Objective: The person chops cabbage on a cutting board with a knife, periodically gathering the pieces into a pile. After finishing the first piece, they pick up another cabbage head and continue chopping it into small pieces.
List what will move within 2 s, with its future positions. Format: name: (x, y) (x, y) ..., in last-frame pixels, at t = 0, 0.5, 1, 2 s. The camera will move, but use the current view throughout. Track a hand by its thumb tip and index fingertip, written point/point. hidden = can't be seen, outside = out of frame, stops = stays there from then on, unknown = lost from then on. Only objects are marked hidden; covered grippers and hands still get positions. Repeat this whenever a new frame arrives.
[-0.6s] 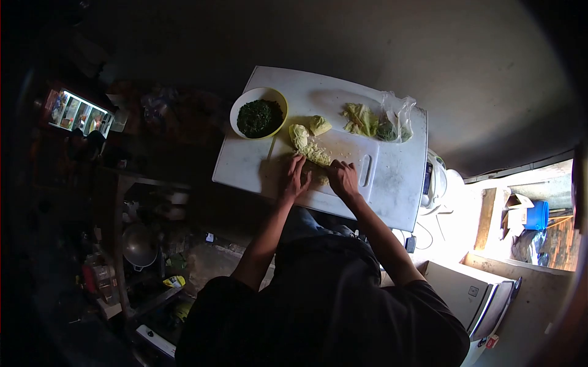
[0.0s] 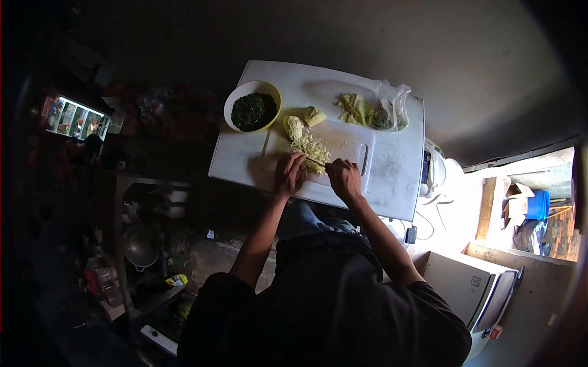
kitchen cleaver: (317, 162) (321, 180) (320, 171) (322, 168)
left hand: (307, 168)/(302, 152) (311, 179)/(307, 164) (311, 178)/(306, 162) (312, 177)/(309, 159)
right hand: (328, 168)/(327, 166) (334, 181)/(330, 174) (333, 176)/(330, 173) (339, 169)/(334, 164)

